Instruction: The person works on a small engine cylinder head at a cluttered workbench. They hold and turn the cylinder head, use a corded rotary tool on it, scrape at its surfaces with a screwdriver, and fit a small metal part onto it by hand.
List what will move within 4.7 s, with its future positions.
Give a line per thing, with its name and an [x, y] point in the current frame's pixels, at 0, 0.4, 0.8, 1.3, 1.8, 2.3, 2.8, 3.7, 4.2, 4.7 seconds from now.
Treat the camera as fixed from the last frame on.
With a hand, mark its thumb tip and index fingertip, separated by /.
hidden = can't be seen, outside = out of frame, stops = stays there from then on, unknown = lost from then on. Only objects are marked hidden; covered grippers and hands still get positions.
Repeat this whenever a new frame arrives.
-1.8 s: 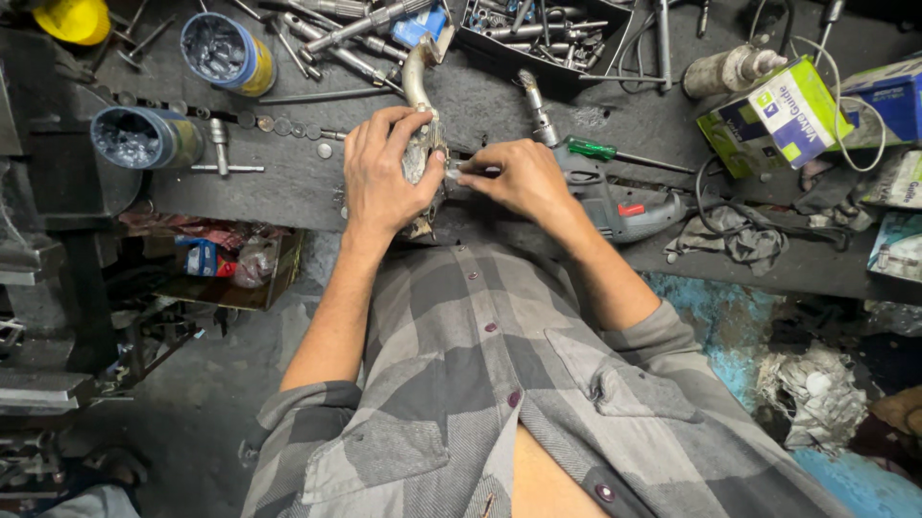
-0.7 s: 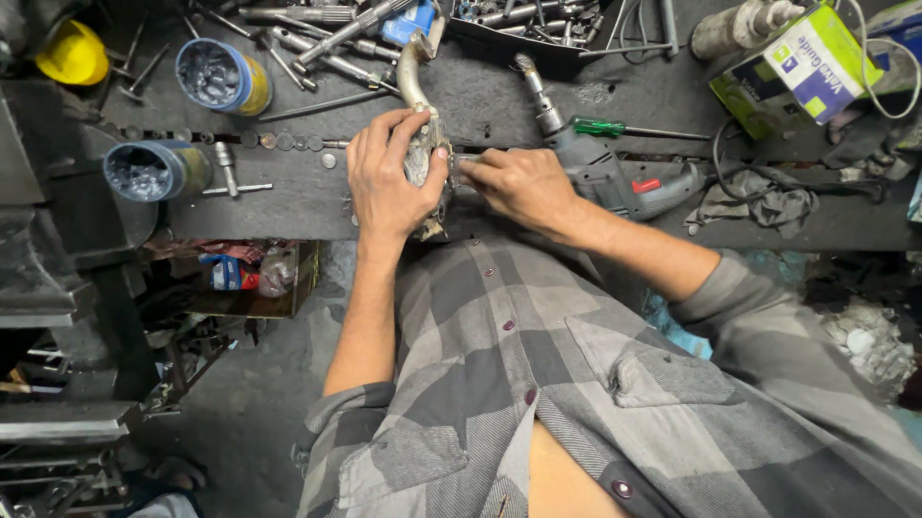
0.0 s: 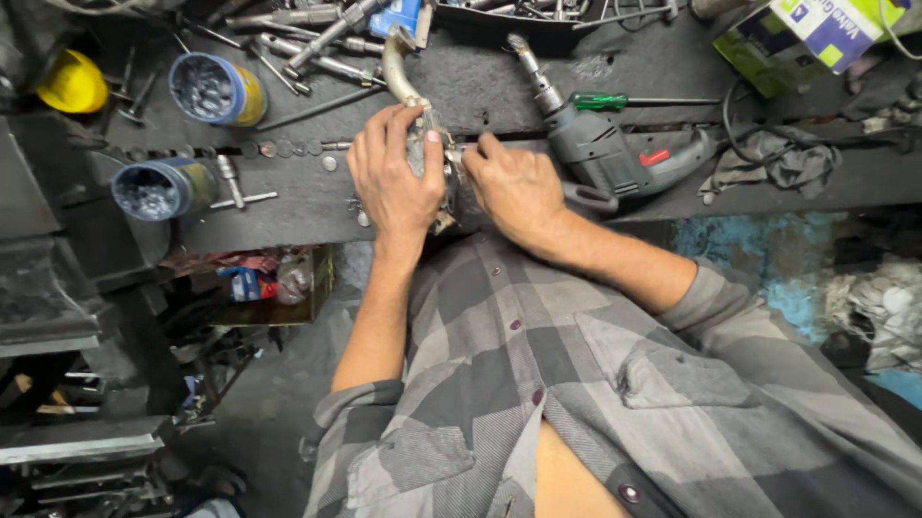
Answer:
engine cylinder head with intake pipe: [428, 155] [425, 154] [421, 153] [419, 158] [420, 158] [420, 156] [420, 157] [417, 167] [421, 181] [408, 190]
dark rubber hose tool with metal tip: [573, 193] [569, 196] [572, 175] [569, 164] [580, 137] [585, 126] [591, 142] [580, 133] [566, 138] [575, 168]
left hand: [434, 135]/[417, 106] [435, 135]/[418, 107] [435, 134]/[417, 106] [433, 133]/[414, 105] [434, 135]/[415, 107] [433, 134]/[413, 106] [434, 135]/[413, 108] [431, 140]/[411, 113] [401, 108]/[377, 88] [389, 80]/[378, 75]
right hand: [463, 168]/[476, 165] [475, 164]/[479, 157] [481, 162]/[479, 155] [471, 160]/[475, 157] [471, 159]/[480, 151] [469, 160]/[478, 148] [469, 161]/[478, 148] [468, 175]/[477, 157] [460, 179]/[468, 162] [460, 167]/[469, 154]

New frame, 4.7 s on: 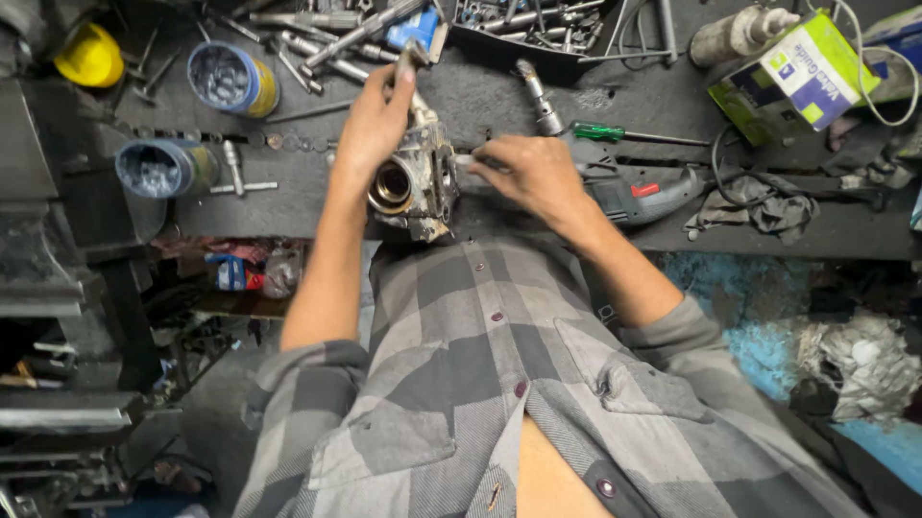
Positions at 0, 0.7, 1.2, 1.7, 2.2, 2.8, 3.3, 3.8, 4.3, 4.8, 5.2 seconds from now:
engine cylinder head with intake pipe: [415, 180] [417, 168] [425, 177] [425, 178] [425, 177] [427, 178] [428, 188] [427, 188] [370, 135] stops
dark rubber hose tool with metal tip: [581, 170] [493, 150] [562, 125] [559, 115] [561, 130] [560, 114] [562, 142] [516, 146] [447, 164] [554, 138] [549, 147]
left hand: [411, 69]/[398, 66] [279, 167]/[320, 122] [306, 182]/[338, 193] [320, 178]/[338, 199] [320, 180]/[338, 201] [326, 189]/[345, 209] [345, 199]/[358, 201] [417, 227]/[407, 185] [404, 188]/[333, 119] [403, 182]/[330, 115] [401, 177]/[329, 113]
right hand: [470, 157]/[480, 146] [480, 159]/[490, 145] [461, 169]/[465, 163] [459, 166]/[466, 161] [465, 169]/[464, 165] [470, 167]/[469, 167] [483, 171]/[483, 162] [480, 149]/[480, 133] [437, 168]/[443, 155] [425, 155]/[437, 144] [423, 151]/[435, 140]

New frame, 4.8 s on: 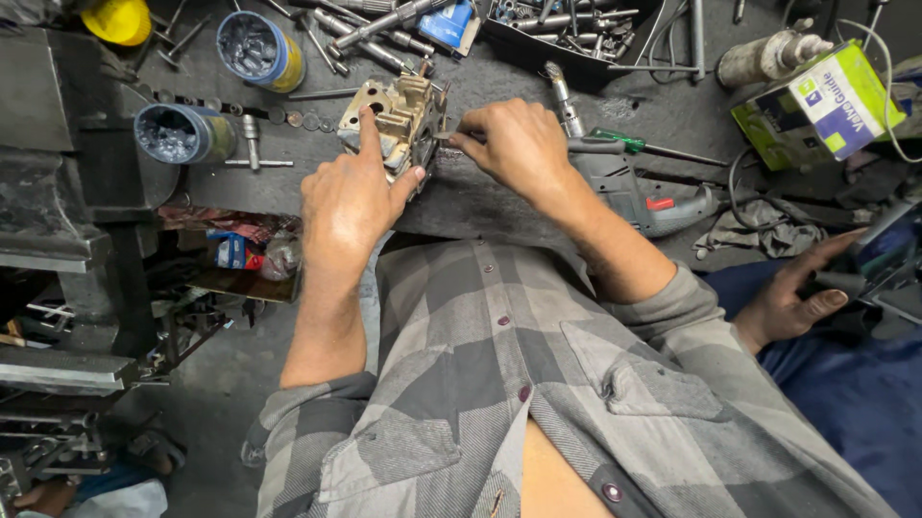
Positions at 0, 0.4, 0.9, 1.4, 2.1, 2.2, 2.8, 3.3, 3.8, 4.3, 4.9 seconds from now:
dark rubber hose tool with metal tip: [576, 147] [570, 154] [569, 142] [571, 143] [578, 108] [576, 131] [571, 118] [573, 133] [571, 136] [563, 163] [560, 164]

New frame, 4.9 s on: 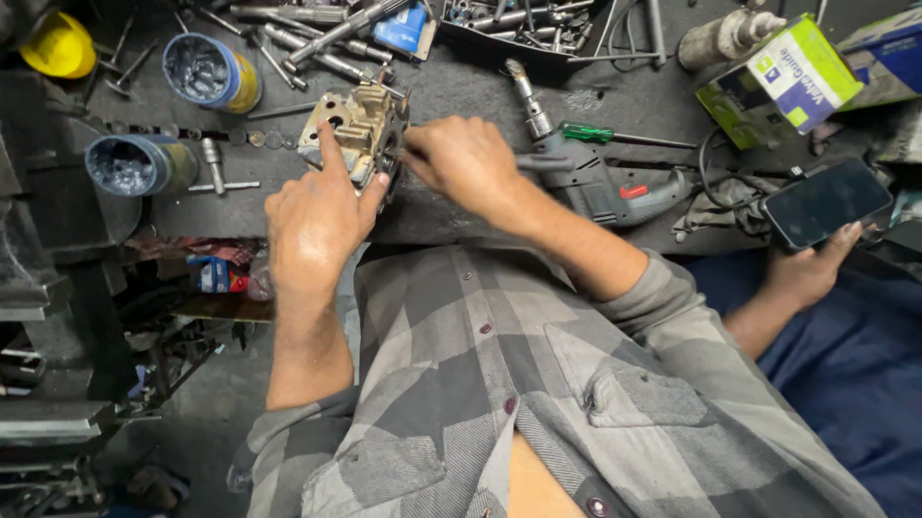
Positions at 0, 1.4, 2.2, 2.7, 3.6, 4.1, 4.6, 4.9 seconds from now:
engine cylinder head with intake pipe: [357, 134] [363, 134] [422, 175] [433, 179] [451, 174] stops
dark rubber hose tool with metal tip: [530, 161] outside outside stops
green-handled screwdriver: [615, 137] [615, 137] [615, 137] [615, 137] [659, 127] [488, 104] [522, 122] [488, 149]
left hand: [383, 181]/[315, 122] [393, 180]/[325, 121] [383, 172]/[381, 129] [393, 184]/[382, 139] [441, 212]/[379, 164] stops
right hand: [404, 158]/[416, 152] outside [571, 243]/[610, 165] [607, 164]/[618, 124] [785, 108]/[683, 129] [510, 49]/[500, 93] outside/[577, 47] outside/[553, 38]

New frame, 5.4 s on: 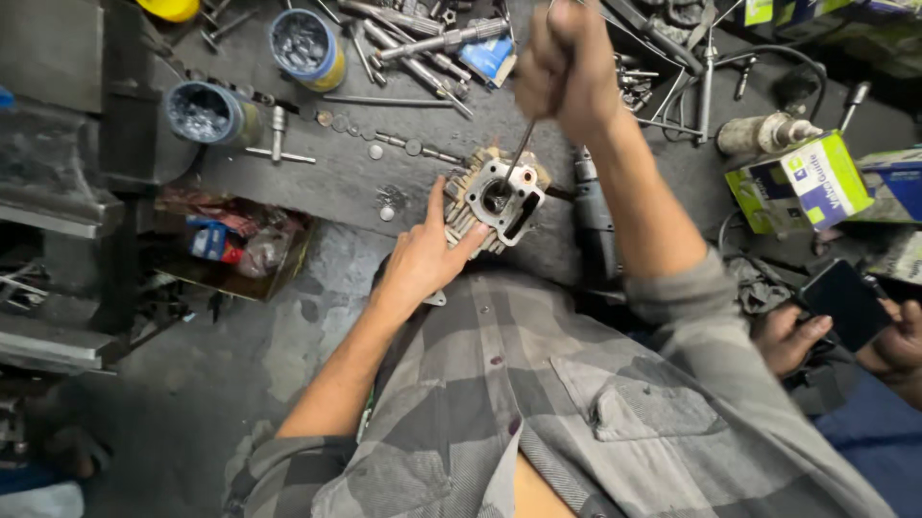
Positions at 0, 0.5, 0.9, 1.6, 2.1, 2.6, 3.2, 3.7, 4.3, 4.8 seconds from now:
engine cylinder head with intake pipe: [496, 199] [494, 200] [490, 205] [486, 217] [498, 240] [505, 245] [505, 221] [508, 215] [508, 211] [585, 245]
green-handled screwdriver: [542, 104] [604, 207] [622, 186] [661, 222] [555, 194] [533, 214] [544, 104] [490, 221] [760, 265] [831, 331]
left hand: [481, 231]/[433, 174] [483, 236]/[430, 183] [479, 238]/[426, 184] [483, 256]/[431, 192] [493, 287]/[440, 225] [492, 286]/[447, 229] [495, 263]/[451, 204] [496, 248]/[454, 188] [534, 248]/[544, 161] [559, 290]/[578, 169]
right hand: [564, 25]/[561, 90] [698, 188]/[642, 205] [701, 179]/[646, 210] [728, 256]/[675, 267] [610, 237]/[606, 261] [492, 275]/[513, 294] [565, 47]/[552, 119] [438, 314]/[460, 282] [913, 299]/[824, 288] outside

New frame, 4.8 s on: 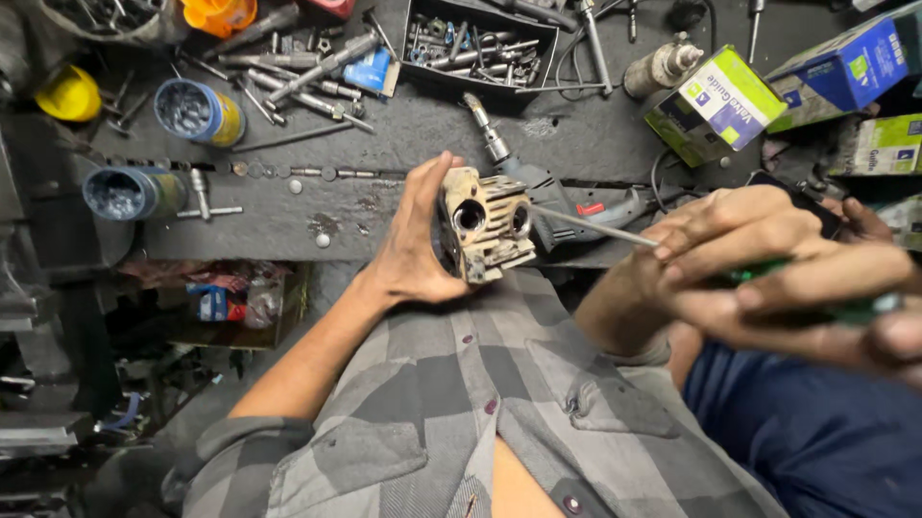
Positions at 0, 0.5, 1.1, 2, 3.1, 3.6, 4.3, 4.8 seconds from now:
engine cylinder head with intake pipe: [486, 224] [483, 228] [472, 228] [483, 220] [474, 191] [478, 201] [432, 221] [422, 227]
green-handled screwdriver: [674, 250] [692, 248] [648, 253] [536, 239] [658, 302] [515, 245] [620, 265] [563, 257]
left hand: [484, 272]/[445, 155] [481, 278]/[448, 163] [469, 279]/[448, 171] [488, 257]/[460, 173] [505, 235]/[434, 153] [497, 247]/[443, 157] [453, 246]/[423, 166] [436, 241]/[402, 182]
right hand: [793, 347]/[816, 277] [853, 370]/[876, 314] [828, 370]/[828, 311] [724, 340]/[693, 285] [810, 404]/[788, 339] [656, 306]/[625, 254] [740, 374]/[804, 337] [710, 337]/[722, 282]

